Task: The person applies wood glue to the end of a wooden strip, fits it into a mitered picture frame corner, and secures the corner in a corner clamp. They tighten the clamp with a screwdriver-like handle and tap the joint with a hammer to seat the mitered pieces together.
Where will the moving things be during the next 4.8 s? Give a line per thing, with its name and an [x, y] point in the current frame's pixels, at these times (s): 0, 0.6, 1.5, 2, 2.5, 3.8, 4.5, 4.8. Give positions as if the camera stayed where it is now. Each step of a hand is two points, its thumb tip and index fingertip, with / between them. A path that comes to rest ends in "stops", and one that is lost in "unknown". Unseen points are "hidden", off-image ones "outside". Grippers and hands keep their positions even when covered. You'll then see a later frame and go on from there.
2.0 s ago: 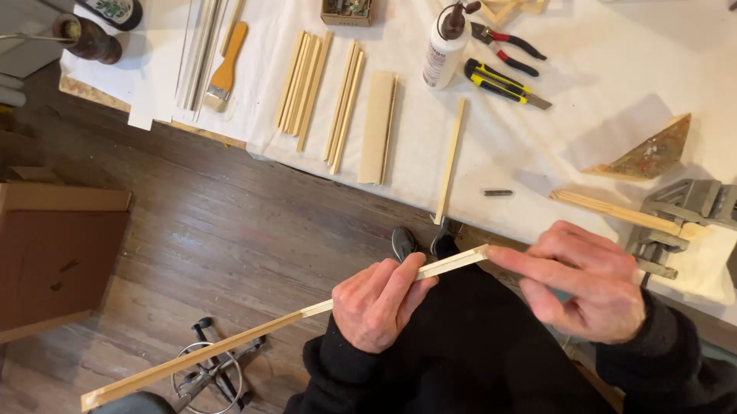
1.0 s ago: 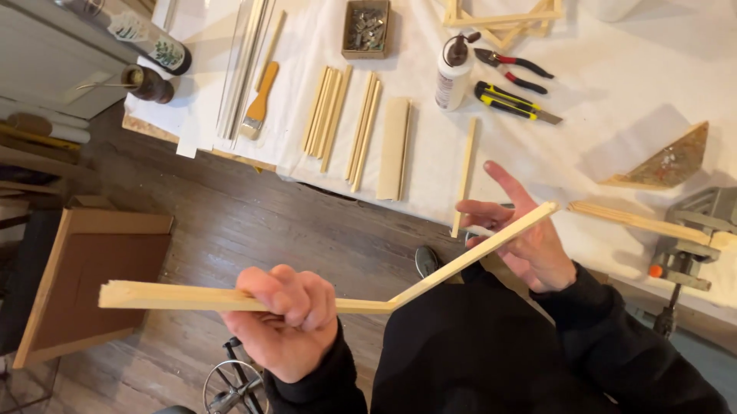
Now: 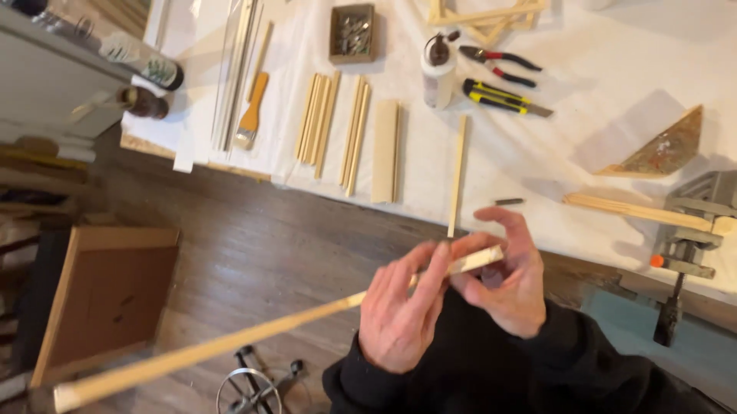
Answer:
L-shaped wooden frame half: [351, 301] [347, 294] [336, 292] [335, 294] [334, 304] outside [631, 128] [631, 128]
L-shaped wooden frame half: [457, 176] [457, 176] [457, 176] [457, 176] [457, 176] [462, 151] [373, 248] [303, 336]
left hand: [438, 282]/[440, 243] [426, 294]/[447, 250] [424, 289]/[445, 251] [428, 287]/[446, 249] [426, 294]/[445, 253] [474, 169]/[453, 147] [386, 246]/[387, 222] [342, 296]/[336, 269]
right hand: [459, 281]/[483, 212] [509, 265]/[490, 253] [535, 263]/[515, 247] [517, 291]/[492, 271] [555, 274]/[533, 253] outside [568, 104]/[529, 132] [471, 80]/[424, 79]

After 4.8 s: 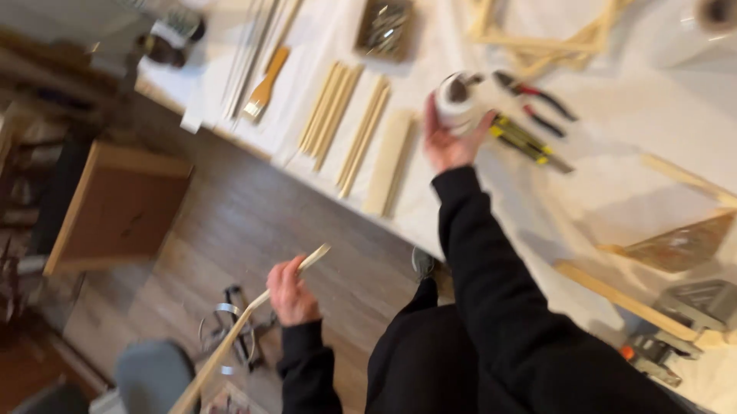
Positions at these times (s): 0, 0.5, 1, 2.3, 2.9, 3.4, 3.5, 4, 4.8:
L-shaped wooden frame half: [251, 308] [246, 317] [230, 317] [227, 311] [231, 308] [230, 308] [229, 307] [267, 302] [355, 285]
white glue bottle with brown nozzle: [457, 103] [458, 165] [444, 221] [446, 211] [452, 212] [443, 214] [457, 206] [477, 183] [287, 182]
left hand: [299, 283]/[300, 258] [342, 286]/[328, 281] [347, 303]/[327, 298] [345, 302]/[324, 292] [349, 301]/[329, 291] [349, 302]/[330, 291] [349, 301]/[330, 290] [381, 282]/[357, 286] [451, 296]/[455, 278]
right hand: [495, 109]/[449, 92] [472, 159]/[467, 118] [476, 238]/[474, 166] [458, 225]/[472, 153] [474, 234]/[490, 157] [451, 227]/[468, 187] [472, 229]/[481, 192] [525, 191]/[486, 157] [293, 181]/[302, 162]

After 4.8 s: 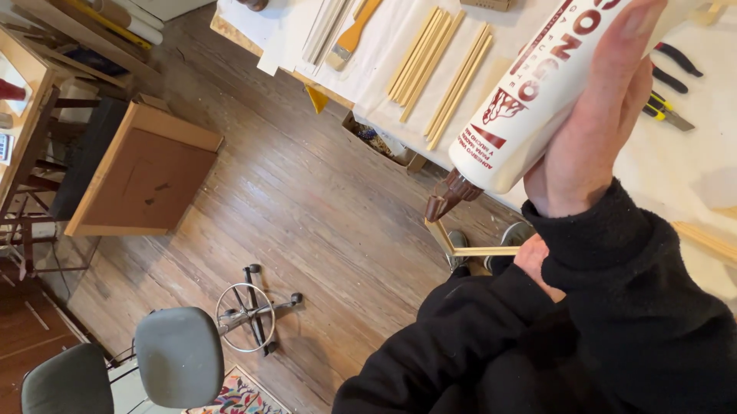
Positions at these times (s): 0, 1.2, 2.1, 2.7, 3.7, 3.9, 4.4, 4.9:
L-shaped wooden frame half: [454, 251] [392, 268] [344, 254] [387, 247] [387, 253] stops
white glue bottle with brown nozzle: [541, 86] [624, 13] [576, 41] stops
left hand: [586, 266]/[593, 247] [518, 244]/[493, 252] [467, 219]/[446, 217] [535, 249]/[510, 238] [539, 261]/[513, 246] stops
right hand: [630, 60]/[570, 62] outside [543, 170]/[520, 147] [620, 274]/[600, 247] [623, 273]/[604, 244] [625, 274]/[608, 246] [631, 281]/[613, 253] [626, 286]/[602, 260]

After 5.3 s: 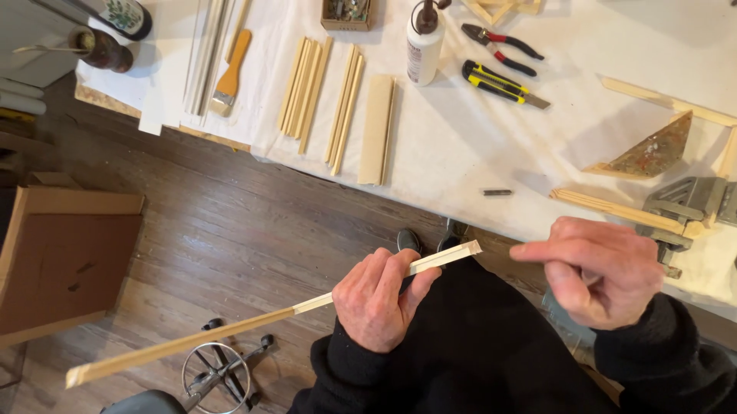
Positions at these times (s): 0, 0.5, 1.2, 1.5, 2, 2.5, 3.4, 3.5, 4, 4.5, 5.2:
L-shaped wooden frame half: [296, 308] [396, 309] [370, 283] [352, 293] [341, 294] [340, 295] [341, 297] [343, 295] [460, 258] [612, 191] [549, 191]
left hand: [435, 266]/[410, 261] [266, 346]/[322, 320] [450, 264]/[439, 220] [423, 272]/[449, 235] [419, 272]/[450, 237] [415, 275]/[449, 238] [418, 278]/[453, 241] [424, 278]/[455, 244] [538, 304]/[587, 264] [659, 108]/[661, 82] [590, 123]/[588, 115]
right hand: [554, 256]/[527, 255] [497, 201]/[483, 156] [463, 248]/[502, 160] [495, 270]/[526, 180] [521, 253]/[505, 235] [521, 267]/[501, 253] [538, 259]/[517, 238] [543, 264]/[524, 246] [709, 295]/[720, 264] outside outside

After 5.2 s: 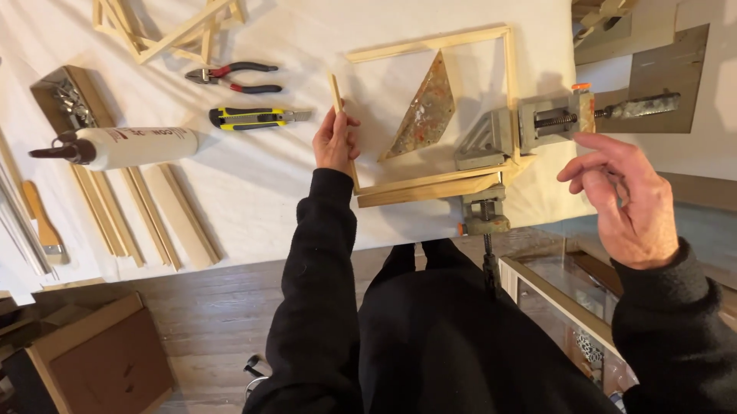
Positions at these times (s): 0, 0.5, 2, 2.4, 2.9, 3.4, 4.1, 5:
L-shaped wooden frame half: [504, 31] [504, 31] [504, 31] [528, 23] [537, 13] [559, 0] outside outside
L-shaped wooden frame half: [356, 190] [358, 183] [370, 184] [370, 184] [370, 184] [370, 184] [371, 191] [376, 182]
paint-stained triangular plate: [426, 112] [426, 112] [476, 127] [490, 127] [505, 130] [506, 127] [515, 139] [507, 121]
left hand: [341, 113]/[344, 99] [361, 134]/[332, 113] [447, 158]/[449, 129] [462, 162]/[461, 134] [472, 159]/[469, 133] [469, 159]/[464, 135] [417, 202]/[435, 175] [421, 202]/[433, 171]
right hand: [595, 174]/[584, 140] [452, 134]/[430, 120] [548, 109]/[558, 68] [530, 89]/[549, 36] [527, 83]/[545, 27] [530, 80]/[547, 26] [539, 150]/[493, 89] [560, 142]/[549, 71]

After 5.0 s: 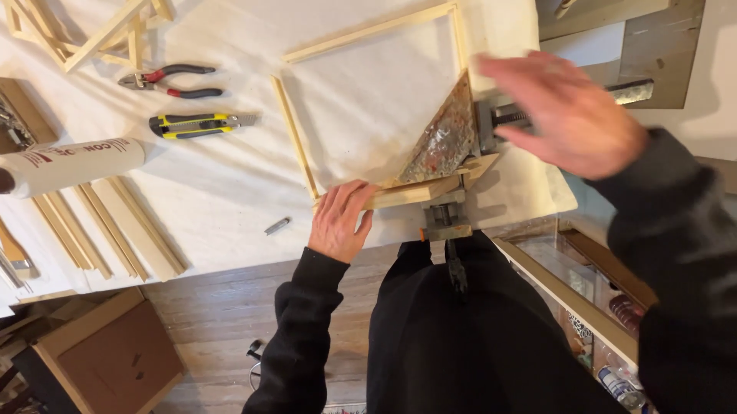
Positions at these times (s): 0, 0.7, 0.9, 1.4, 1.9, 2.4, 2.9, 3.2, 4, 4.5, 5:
L-shaped wooden frame half: [316, 200] [307, 197] [309, 196] [301, 182] [306, 194] [311, 199] [311, 201] [310, 202] [309, 206] stops
black clamp screw handle: [457, 274] [457, 274] [457, 274] [457, 274] [457, 274] [457, 274] [446, 284] [446, 284] [445, 282] [445, 292] [445, 292]
left hand: [366, 217]/[372, 187] [372, 211]/[396, 197] [379, 209]/[402, 197] [343, 184]/[359, 168] [371, 190]/[377, 172] [421, 209]/[436, 189] [417, 211]/[437, 191] [411, 216]/[435, 194] [414, 213]/[436, 195] [434, 234]/[433, 210] [448, 357]/[526, 259]
right hand: [496, 153]/[466, 83] [441, 278]/[464, 248] [443, 239]/[465, 221] [437, 217]/[453, 200] [444, 216]/[460, 198] [463, 265]/[484, 244] [456, 284]/[440, 279] [453, 292]/[452, 282] [451, 290]/[441, 283] [509, 295]/[483, 285] [486, 388]/[483, 318]

